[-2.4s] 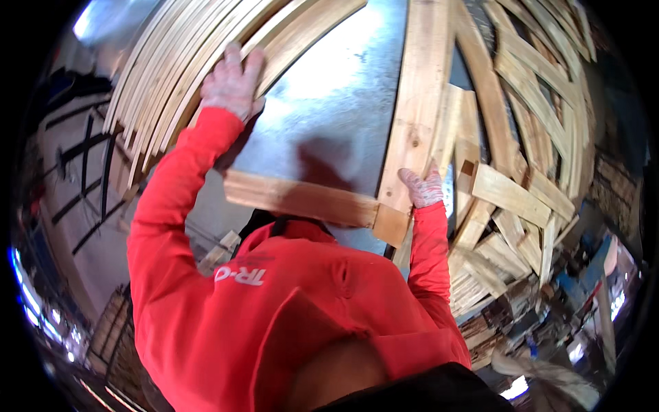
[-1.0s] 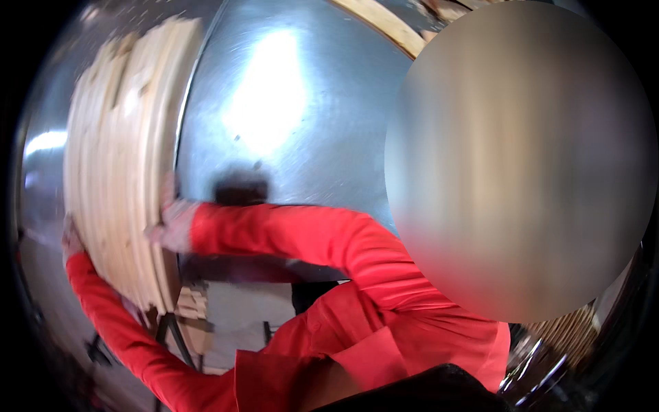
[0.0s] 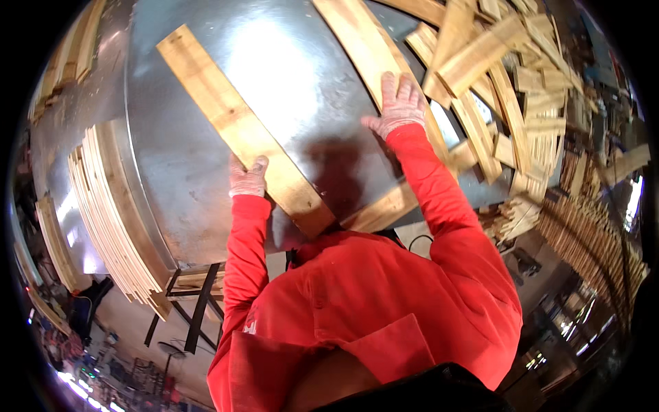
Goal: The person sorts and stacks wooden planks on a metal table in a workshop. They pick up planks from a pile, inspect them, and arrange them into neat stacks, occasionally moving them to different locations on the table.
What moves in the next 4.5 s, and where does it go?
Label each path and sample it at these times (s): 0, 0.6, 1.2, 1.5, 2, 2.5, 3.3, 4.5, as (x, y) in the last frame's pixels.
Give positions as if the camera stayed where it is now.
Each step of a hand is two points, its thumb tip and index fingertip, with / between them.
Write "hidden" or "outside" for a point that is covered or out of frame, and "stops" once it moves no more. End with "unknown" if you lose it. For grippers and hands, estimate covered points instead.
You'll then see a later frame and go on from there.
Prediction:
knotty yellow plank: (247, 129) (198, 181) stops
long wooden plank: (360, 51) (339, 144) (354, 126) (343, 105) (254, 178) (335, 123) (267, 171) (281, 164)
pale wooden plank: (412, 8) (370, 60) (314, 83) (307, 97) (224, 139) (300, 104) (218, 170) (228, 145)
light pine plank: (451, 46) (451, 46) (438, 36) (453, 114) (435, 80) (358, 143) hidden hidden
left hand: (258, 158)/(231, 146) (335, 179)/(347, 162) (364, 155)/(348, 146) (361, 135)/(353, 133) (281, 195)/(255, 184) (324, 162)/(296, 152) (292, 169)/(251, 181) (277, 158)/(235, 165)
right hand: (366, 115)/(392, 73) (390, 104)/(400, 80) (419, 75)/(437, 43) (392, 176)/(398, 135) (410, 114)/(448, 78) (343, 149)/(340, 130) (300, 152)/(284, 126) (328, 184)/(329, 142)

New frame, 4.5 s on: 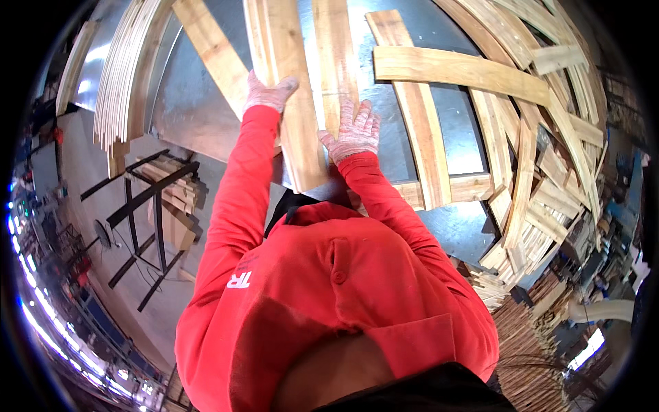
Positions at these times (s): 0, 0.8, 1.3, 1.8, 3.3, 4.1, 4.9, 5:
long wooden plank: (293, 93) (293, 57) (293, 57) (293, 57) (258, 28) (320, 86) (319, 91) (317, 98)
pale wooden plank: (263, 51) (265, 4) (265, 4) (265, 4) hidden hidden hidden hidden
wide pine plank: (458, 70) (447, 42) (515, 60) (466, 117) (386, 53) (325, 62) hidden hidden
left hand: (294, 83)/(257, 71) (314, 90)/(296, 82) (349, 118)/(348, 106) (339, 120)/(326, 109) (273, 25)/(239, 15) (329, 72)/(298, 66) (296, 92)/(267, 86) (299, 88)/(286, 80)
right hand: (322, 133)/(345, 97) (417, 56)/(405, 35) (499, 92)/(523, 80) (505, 84)/(500, 73) (386, 71)/(396, 59) (312, 117)/(333, 73) (301, 77)/(342, 45) (300, 78)/(339, 48)

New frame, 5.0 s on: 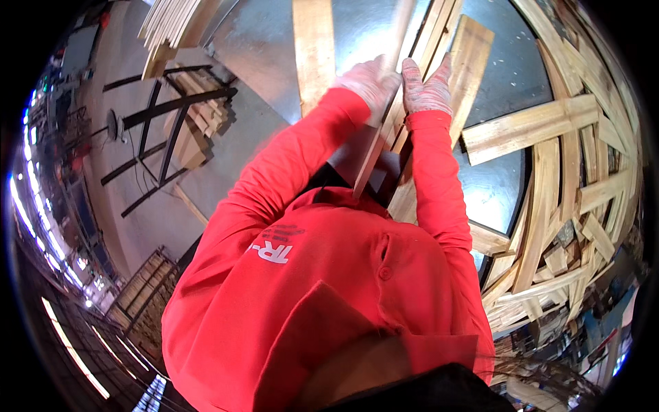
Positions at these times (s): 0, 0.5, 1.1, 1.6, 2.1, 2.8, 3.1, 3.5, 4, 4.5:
knotty yellow plank: (314, 51) (324, 55) (292, 41) (293, 22) outside outside outside outside outside outside
long wooden plank: (402, 93) (381, 119) (377, 100) (346, 54) outside outside stops
left hand: (397, 79)/(387, 62) (342, 80)/(320, 71) (288, 73)/(284, 66) (282, 65)/(286, 54) (135, 57)/(138, 48) (278, 45)/(279, 40) (292, 53)/(294, 46) (294, 49)/(299, 43) (292, 58)/(300, 53) (265, 44)/(267, 37)
right hand: (401, 68)/(451, 62) (376, 74)/(444, 59) (412, 72)/(398, 58) (375, 44)/(350, 42) outside outside outside (488, 79)/(503, 80) outside (395, 1)/outside

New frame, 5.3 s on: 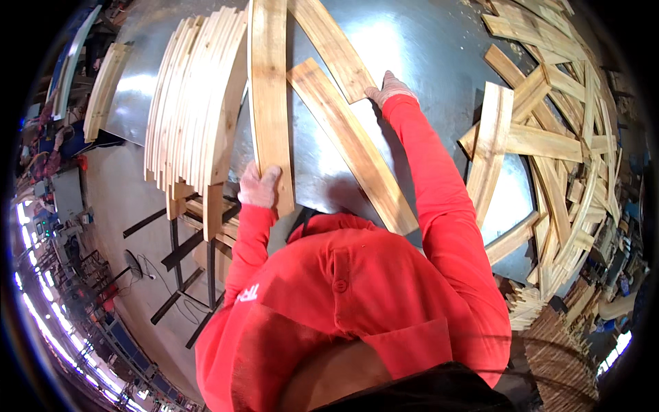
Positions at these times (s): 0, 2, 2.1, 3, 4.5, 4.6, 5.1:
knotty yellow plank: (270, 103) (384, 146) (389, 160) (180, 273) (354, 131) (341, 131) hidden
red-streaked plank: (352, 144) (394, 201) (393, 193) hidden (409, 135) (403, 124) (336, 128)
knotted pine plank: (332, 46) (326, 43) (326, 43) (304, 29) (382, 72) stops
pale wooden plank: hidden hidden hidden hidden hidden (479, 58) (381, 2)
left hand: (274, 167)/(271, 158) (293, 210)/(288, 193) (305, 229)/(302, 212) (220, 298)/(205, 298) (365, 169)/(356, 163) (355, 173)/(345, 169) (351, 164)/(347, 156)
right hand: (366, 89)/(392, 69) (424, 181)/(432, 178) (412, 138)/(404, 145) (333, 72)/(357, 44) (418, 212)/(441, 177) (425, 195)/(445, 160) (430, 33)/outside

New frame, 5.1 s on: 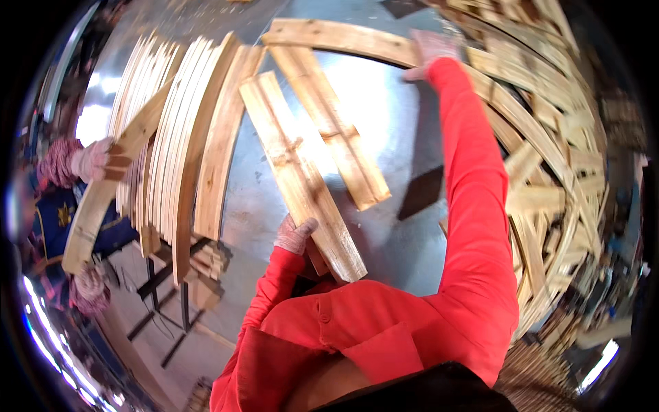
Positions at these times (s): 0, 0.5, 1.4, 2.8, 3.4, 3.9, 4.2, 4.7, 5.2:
pale wooden plank: (355, 41) (395, 151) hidden hidden hidden hidden hidden hidden hidden
bundle of planks: hidden hidden (284, 146) (324, 166) (328, 156) (330, 154) (331, 152) (336, 167) (342, 168)
broad orange-toned plank: (224, 139) (224, 139) (224, 139) (224, 139) (224, 139) (224, 139) (224, 139) (256, 161) (472, 194)
light pine plank: hidden (488, 191) (488, 191) (495, 183) (344, 176) hidden hidden hidden hidden
smooth yellow plank: hidden (516, 151) (516, 151) (516, 151) (516, 151) (440, 81) (384, 177) (352, 190) hidden
left hand: (314, 222)/(311, 211) (304, 191)/(300, 187) (305, 199)/(259, 177) (333, 218)/(289, 181) (340, 228)/(291, 190) (339, 236)/(296, 196) (341, 235)/(298, 193) (252, 215)/(222, 182) (373, 230)/(336, 176)
right hand: (410, 75)/(415, 30) (374, 160)/(381, 128) (317, 264)/(315, 243) (466, 190)/(509, 187) (341, 212)/(348, 187) (453, 111)/(469, 81) (388, 100)/(411, 114) (360, 217)/(369, 197) (405, 281)/(420, 262)

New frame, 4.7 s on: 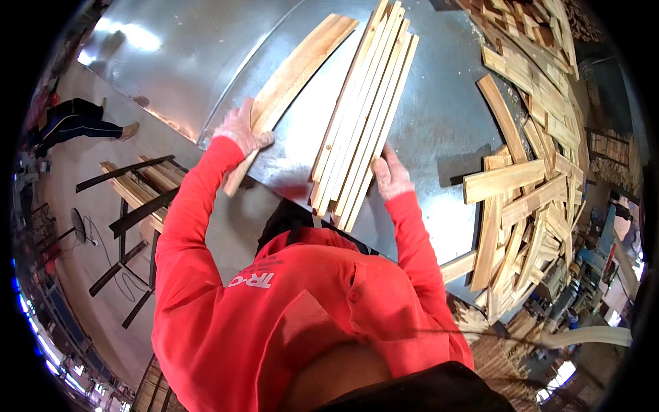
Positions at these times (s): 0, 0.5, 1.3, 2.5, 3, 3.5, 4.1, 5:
bundle of planks: (362, 113) (395, 98) hidden (375, 137) (375, 137) (367, 106) (356, 110) (364, 126)
broad orange-toned plank: (288, 88) (504, 176) (445, 354) hidden hidden hidden hidden hidden
tan wooden plank: hidden hidden (470, 217) (460, 263) (447, 264) (403, 122) (371, 113) (404, 133)
left hand: (272, 135)/(248, 98) (411, 157)/(399, 96) (468, 229)/(470, 202) (452, 268)/(453, 251) (361, 164)/(325, 123) (350, 149)/(310, 112) (335, 149)/(300, 113) (308, 121)/(305, 104)
right hand: (382, 159)/(389, 146) (424, 220)/(436, 207) (427, 347)/(425, 347) (438, 302)/(446, 292) (473, 329)/(478, 315) (377, 185)/(385, 164) (349, 147)/(377, 133) (363, 181)/(420, 138)

